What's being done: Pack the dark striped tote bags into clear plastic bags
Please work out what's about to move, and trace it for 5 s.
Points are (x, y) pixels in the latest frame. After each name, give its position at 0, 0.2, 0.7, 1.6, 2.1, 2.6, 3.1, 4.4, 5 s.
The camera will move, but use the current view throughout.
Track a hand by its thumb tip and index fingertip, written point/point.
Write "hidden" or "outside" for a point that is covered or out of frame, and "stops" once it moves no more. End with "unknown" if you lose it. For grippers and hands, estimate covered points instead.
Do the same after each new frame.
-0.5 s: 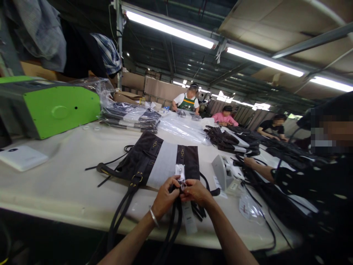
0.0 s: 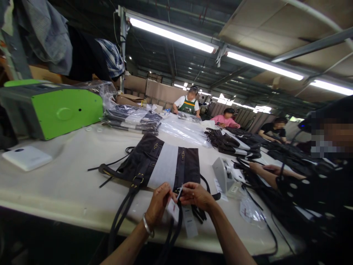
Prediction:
white hang tag with red cross logo: (173, 210) (186, 218) (186, 218) (188, 219) (188, 218) (188, 215) (188, 215) (188, 219) (189, 225)
left hand: (171, 185)/(172, 196) (175, 187)/(174, 198) (183, 188)/(183, 188) (180, 191)/(185, 186) (180, 191)/(184, 191) (180, 190)/(182, 189) (179, 190)/(181, 189) (186, 174)/(184, 176) (195, 186)/(192, 187)
right hand: (183, 188)/(183, 188) (183, 188)/(183, 188) (184, 195)/(183, 189) (189, 202)/(183, 190) (188, 201)/(182, 190) (189, 202)/(184, 189) (187, 198)/(190, 199) (202, 177)/(199, 182) (202, 174)/(201, 173)

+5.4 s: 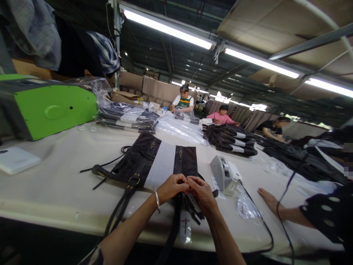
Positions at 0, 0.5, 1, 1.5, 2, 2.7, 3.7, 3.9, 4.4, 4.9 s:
white hang tag with red cross logo: (185, 226) (186, 225) (186, 225) (186, 225) (186, 225) (187, 228) (187, 228) (188, 220) (216, 204) (188, 162)
left hand: (192, 186)/(188, 187) (185, 180)/(184, 183) (184, 181)/(185, 185) (184, 182)/(185, 186) (184, 183)/(185, 187) (178, 178)/(181, 176) (172, 203)/(175, 203) (171, 203)/(174, 203) (170, 205)/(174, 203) (179, 173)/(180, 167)
right hand: (188, 179)/(187, 179) (190, 180)/(190, 179) (187, 181)/(186, 181) (187, 182)/(186, 182) (187, 183)/(185, 184) (192, 192)/(191, 197) (197, 225)/(199, 225) (185, 221)/(191, 223) (211, 205)/(212, 196) (190, 160)/(190, 155)

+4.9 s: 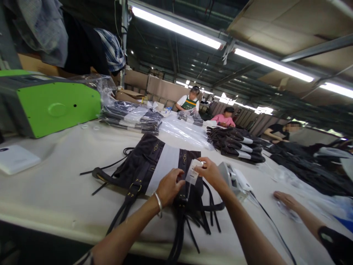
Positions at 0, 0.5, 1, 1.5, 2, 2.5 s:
dark tote bag with grey stripe: (164, 169) (165, 171) (165, 171) (165, 171) (164, 173) (168, 178)
white hang tag with red cross logo: (195, 170) (203, 174) (182, 179) (182, 180) (181, 180) (185, 187)
left hand: (184, 182)/(186, 175) (182, 172)/(181, 173) (175, 173)/(179, 167) (183, 192)/(185, 182) (157, 166)/(157, 157) unknown
right hand: (197, 168)/(197, 162) (203, 170)/(201, 170) (184, 174)/(184, 171) (186, 177)/(182, 175) (183, 180)/(183, 173) (186, 193)/(186, 184)

